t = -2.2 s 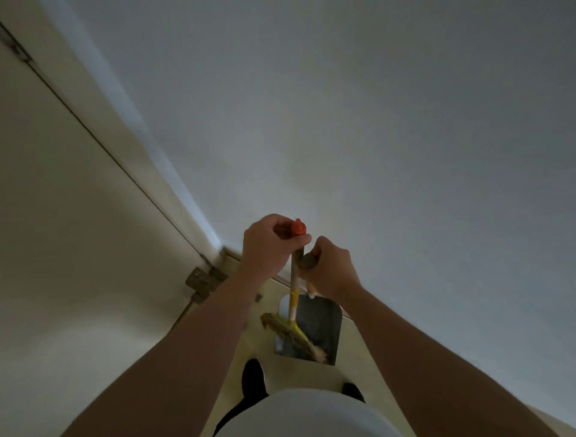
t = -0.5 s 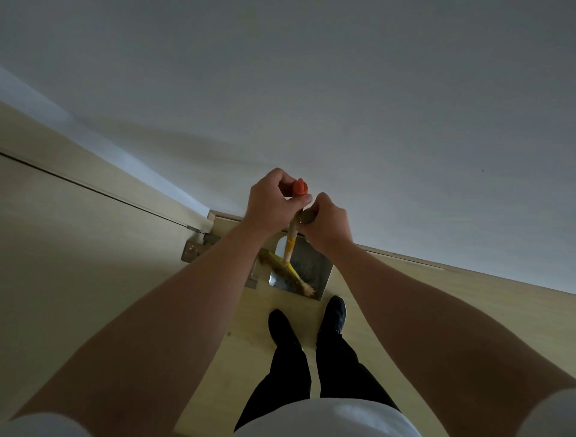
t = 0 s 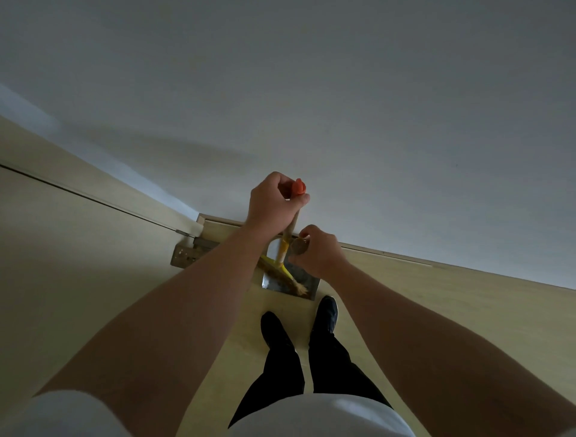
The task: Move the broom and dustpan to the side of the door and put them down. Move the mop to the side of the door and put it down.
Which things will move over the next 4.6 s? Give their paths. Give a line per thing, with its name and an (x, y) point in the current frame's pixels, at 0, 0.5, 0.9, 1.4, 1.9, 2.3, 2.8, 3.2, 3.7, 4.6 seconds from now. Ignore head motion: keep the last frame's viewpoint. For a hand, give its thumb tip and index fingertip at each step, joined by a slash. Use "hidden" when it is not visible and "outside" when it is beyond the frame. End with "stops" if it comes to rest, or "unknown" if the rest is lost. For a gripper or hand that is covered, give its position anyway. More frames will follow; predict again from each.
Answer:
red-tipped wooden broom: (284, 247) (292, 244) (312, 285) (312, 285) (312, 285) hidden hidden hidden hidden hidden
metal dustpan with wooden handle: (297, 273) (306, 264) (306, 264) (306, 264) (306, 264) hidden hidden hidden hidden hidden
left hand: (308, 196)/(293, 188) (314, 178)/(303, 183) (296, 219)/(286, 209) (523, 164)/(513, 112) outside unknown
right hand: (290, 256)/(299, 236) (295, 239)/(308, 245) (343, 223)/(340, 238) outside unknown

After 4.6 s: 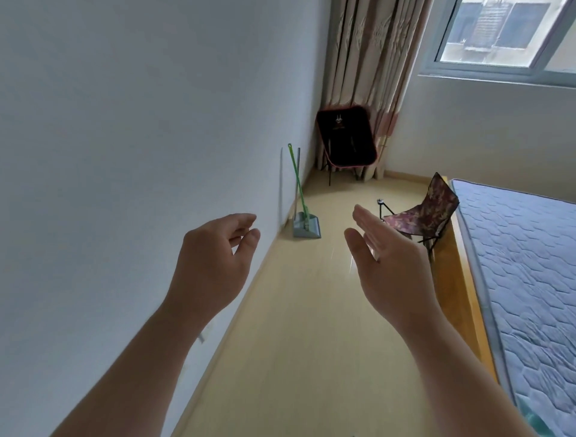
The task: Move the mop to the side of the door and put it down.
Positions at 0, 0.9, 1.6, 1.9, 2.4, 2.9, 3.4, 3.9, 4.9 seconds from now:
gray plastic dustpan with comb: (306, 227) (306, 227) (306, 227) (306, 227) (306, 227) (306, 227) (306, 227) (307, 222) (321, 223)
left hand: (254, 233)/(254, 217) (326, 108)/(324, 107) (313, 109)/(310, 110) (299, 117)/(298, 119) (290, 131)/(290, 134) (293, 133)/(290, 139) (297, 141)/(295, 145) (297, 137)/(290, 144) (313, 113)/(314, 116)
right hand: (348, 234)/(354, 207) (358, 102)/(358, 97) (328, 96)/(323, 95) (310, 101)/(305, 101) (298, 123)/(292, 124) (303, 135)/(295, 139) (302, 147)/(297, 150) (303, 144)/(303, 146) (326, 118)/(323, 122)

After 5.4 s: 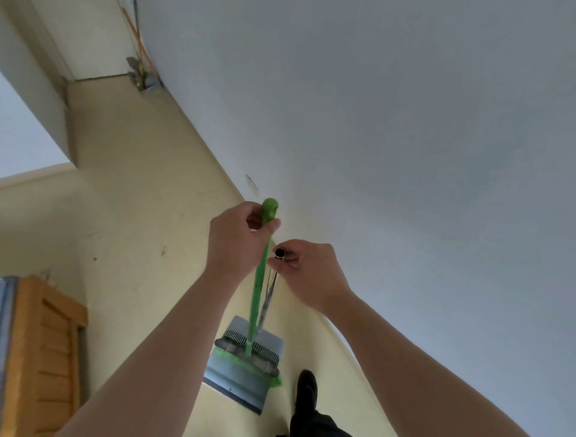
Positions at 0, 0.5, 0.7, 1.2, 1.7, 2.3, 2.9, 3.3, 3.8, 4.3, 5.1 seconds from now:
green broom: (257, 288) (219, 220) (205, 195) (159, 146) (122, 110) (91, 64) (75, 39) (73, 26) (71, 15) (74, 5) (85, 1)
gray plastic dustpan with comb: (244, 363) (233, 303) (233, 276) (201, 228) (161, 191) (134, 140) (115, 108) (107, 92) (104, 73) (98, 57) (98, 43)
left hand: (276, 220)/(270, 216) (212, 142)/(207, 139) (187, 116)/(179, 115) (127, 74)/(120, 74) (97, 45)/(89, 44) (67, 12)/(60, 10) outside outside outside outside outside
right hand: (271, 259)/(275, 257) (222, 164)/(222, 163) (199, 134)/(198, 133) (148, 91)/(147, 88) (109, 61)/(109, 60) (78, 25)/(77, 25) (65, 6)/(64, 5) outside outside outside outside

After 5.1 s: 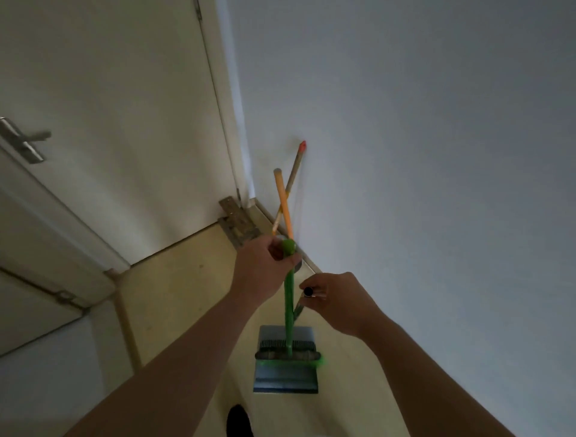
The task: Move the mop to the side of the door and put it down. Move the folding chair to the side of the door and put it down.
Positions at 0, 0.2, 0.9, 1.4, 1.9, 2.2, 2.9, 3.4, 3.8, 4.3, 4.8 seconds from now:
green broom: (289, 306) (287, 264) (327, 208) (321, 205) (315, 206) (318, 205) (324, 204) (328, 202) (330, 202) (330, 202) hidden
gray plastic dustpan with comb: (286, 360) (278, 322) (314, 264) (310, 250) (304, 248) (308, 245) (317, 250) (317, 250) (317, 250) (317, 250) hidden
left hand: (299, 254)/(288, 252) (307, 227)/(296, 223) (340, 192)/(335, 187) (333, 200)/(331, 194) (328, 204)/(327, 197) (330, 200)/(328, 195) (336, 198)/(332, 193) (340, 195)/(333, 194) (360, 164)/(360, 167) (493, 64)/(511, 56) outside
right hand: (302, 298)/(299, 289) (303, 262)/(305, 257) (328, 214)/(331, 216) (328, 219)/(328, 219) (324, 219)/(325, 218) (325, 214)/(328, 214) (333, 211)/(343, 213) (340, 198)/(348, 201) (376, 177)/(387, 180) (539, 92)/outside outside

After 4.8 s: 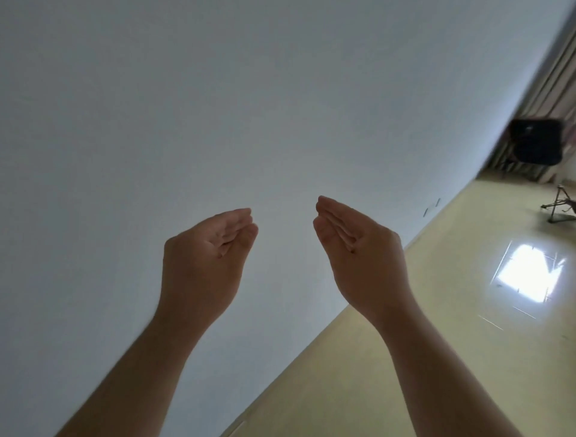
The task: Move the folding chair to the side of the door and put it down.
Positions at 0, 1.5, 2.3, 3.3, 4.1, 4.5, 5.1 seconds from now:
left hand: (251, 227)/(249, 212) (548, 154)/(547, 154) (552, 126)/(552, 125) (566, 102)/(566, 102) outside outside outside
right hand: (319, 224)/(318, 202) (563, 158)/(562, 160) (565, 128)/(568, 128) (575, 106)/outside outside outside outside

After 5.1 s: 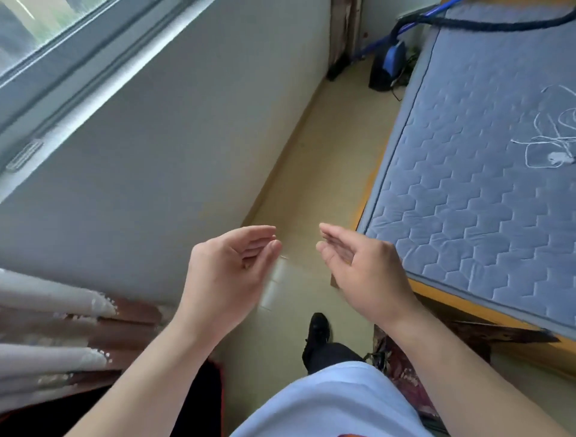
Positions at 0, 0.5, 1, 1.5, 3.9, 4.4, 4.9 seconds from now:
floral folding chair: (419, 374) (419, 374) (419, 374) (419, 374) outside outside outside
left hand: (275, 245)/(275, 232) (346, 113)/(353, 109) (443, 201)/(454, 206) (481, 292)/(482, 296) (489, 323)/(495, 335) (572, 408)/(540, 393) outside
right hand: (320, 244)/(321, 222) (371, 130)/(382, 128) (418, 240)/(428, 251) (439, 308)/(435, 304) (317, 368)/(322, 362) outside outside

